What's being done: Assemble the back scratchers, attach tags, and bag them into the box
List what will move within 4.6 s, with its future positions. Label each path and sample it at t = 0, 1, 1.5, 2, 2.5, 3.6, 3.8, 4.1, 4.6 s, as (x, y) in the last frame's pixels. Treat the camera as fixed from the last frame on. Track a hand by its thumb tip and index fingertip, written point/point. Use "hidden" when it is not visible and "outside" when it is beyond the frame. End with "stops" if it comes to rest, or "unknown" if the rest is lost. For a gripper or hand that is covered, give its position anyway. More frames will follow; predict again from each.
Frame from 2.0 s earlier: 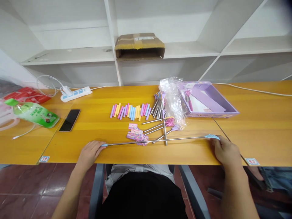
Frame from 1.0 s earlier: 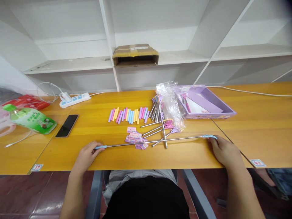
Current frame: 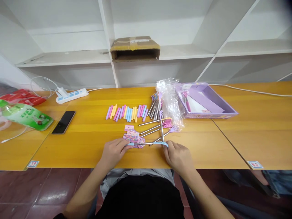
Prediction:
blue telescopic back scratcher: (147, 144) (146, 145) (157, 140) (155, 141) (156, 141) (144, 149) (144, 149) (144, 149) (132, 118)
left hand: (132, 146)/(130, 144) (130, 145)/(130, 142) (94, 142)/(100, 140) (96, 144)/(97, 143) (98, 144)/(100, 144) (133, 151)/(133, 149) (132, 150)/(134, 149) (132, 151)/(133, 150) (123, 126)/(125, 122)
right hand: (164, 145)/(165, 151) (163, 146)/(162, 151) (211, 142)/(208, 141) (209, 141)/(209, 144) (207, 141)/(206, 144) (159, 149)/(162, 155) (159, 149)/(162, 155) (159, 149)/(162, 155) (176, 109)/(181, 113)

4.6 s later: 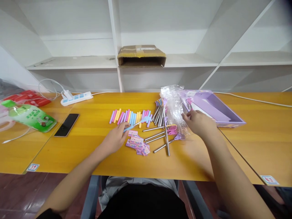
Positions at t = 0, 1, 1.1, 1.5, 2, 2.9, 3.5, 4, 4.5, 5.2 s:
blue telescopic back scratcher: (137, 124) (135, 120) (135, 120) (135, 118) (159, 120) (144, 130) (143, 133) (140, 133) (128, 123) (128, 126)
clear plastic bag: hidden (167, 96) (145, 102) (127, 119) (129, 119) (109, 110) (109, 111) (120, 114) (109, 112) (120, 118)
left hand: (127, 131)/(130, 127) (133, 129)/(136, 130) (133, 129)/(137, 130) (136, 132)/(135, 136) (136, 132)/(134, 136) (120, 118)/(119, 122) (121, 118)/(121, 122) (136, 131)/(133, 127) (117, 114)/(115, 116) (134, 131)/(133, 129)
right hand: (182, 116)/(187, 120) (170, 114)/(168, 114) (155, 122)/(154, 121) (145, 128)/(143, 131) (157, 119)/(154, 121) (147, 132)/(142, 133) (145, 135)/(140, 135) (142, 136)/(142, 127) (146, 135)/(142, 131) (141, 144)/(141, 134)

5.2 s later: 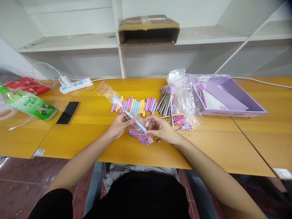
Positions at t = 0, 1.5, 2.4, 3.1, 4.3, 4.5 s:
clear plastic bag: (121, 106) (128, 106) (127, 107) (126, 108) (127, 107) (128, 106)
left hand: (136, 120)/(135, 118) (144, 129)/(142, 128) (143, 133)/(143, 127) (141, 130)/(142, 123) (143, 132)/(144, 126) (143, 131)/(142, 126)
right hand: (144, 134)/(144, 123) (143, 135)/(142, 130) (145, 132)/(145, 123) (147, 129)/(148, 129) (144, 127)/(147, 128) (144, 125)/(146, 127)

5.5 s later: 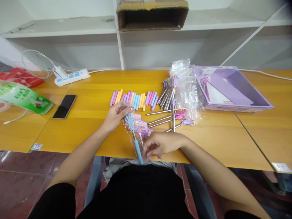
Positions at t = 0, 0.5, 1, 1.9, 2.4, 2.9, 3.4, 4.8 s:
blue telescopic back scratcher: (135, 137) (141, 157) (139, 157) (140, 157) stops
clear plastic bag: (133, 133) (141, 153) (140, 152) (141, 152) stops
pink paper tag: hidden hidden (143, 120) (144, 117) (142, 122) (142, 124) (144, 124) (144, 129)
left hand: (131, 108)/(129, 108) (146, 129)/(141, 133) (140, 119)/(137, 118) (143, 130)/(144, 118) (142, 132)/(146, 118) (142, 132)/(147, 118) (141, 128)/(143, 120) (144, 133)/(143, 129)
right hand: (147, 158)/(147, 159) (142, 126)/(142, 121) (142, 125)/(141, 120) (149, 119)/(152, 117) (148, 121)/(145, 119) (149, 120)/(144, 120) (153, 116)/(146, 121) (147, 122)/(149, 122)

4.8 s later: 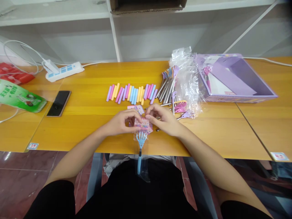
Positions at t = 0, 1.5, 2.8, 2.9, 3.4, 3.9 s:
blue telescopic back scratcher: (141, 153) (138, 153) (212, 76) (218, 80) stops
clear plastic bag: (141, 149) (139, 151) (210, 73) (216, 80) stops
pink paper tag: (142, 124) (140, 127) (207, 67) stops
metal scratcher rod with purple claw: (173, 106) (173, 106) (173, 106) (173, 106) (173, 106) (179, 113)
left hand: (142, 129)/(141, 124) (142, 146)/(147, 126) (128, 106)/(128, 108) (126, 105)/(126, 106) (107, 94)/(104, 96) (106, 101)/(103, 101)
right hand: (145, 117)/(147, 117) (146, 130)/(139, 117) (226, 74)/(219, 77) (218, 73)/(213, 79) (171, 91)/(182, 98) (172, 93)/(180, 98)

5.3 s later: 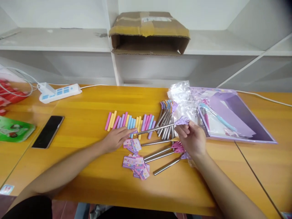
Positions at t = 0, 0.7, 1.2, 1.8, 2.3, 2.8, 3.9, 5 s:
purple handle grip: (127, 136) (126, 135) (125, 136) (127, 139) (123, 140) (125, 141) (125, 145) (128, 149)
metal scratcher rod with purple claw: (160, 128) (162, 132) (158, 134) (156, 136) (150, 140) (150, 144) (144, 147) (143, 151)
left hand: (128, 136)/(137, 130) (128, 138)/(135, 131) (127, 138)/(133, 131) (129, 141)/(135, 136) (127, 139)/(133, 137) (128, 142)/(134, 139) (128, 145)/(134, 142) (130, 149)/(136, 147)
right hand: (190, 121)/(190, 131) (194, 126)/(192, 136) (189, 130)/(188, 140) (183, 128)/(180, 121) (169, 125)/(174, 134) (169, 129)/(173, 139) (158, 139)/(160, 143) (152, 144)/(154, 148)

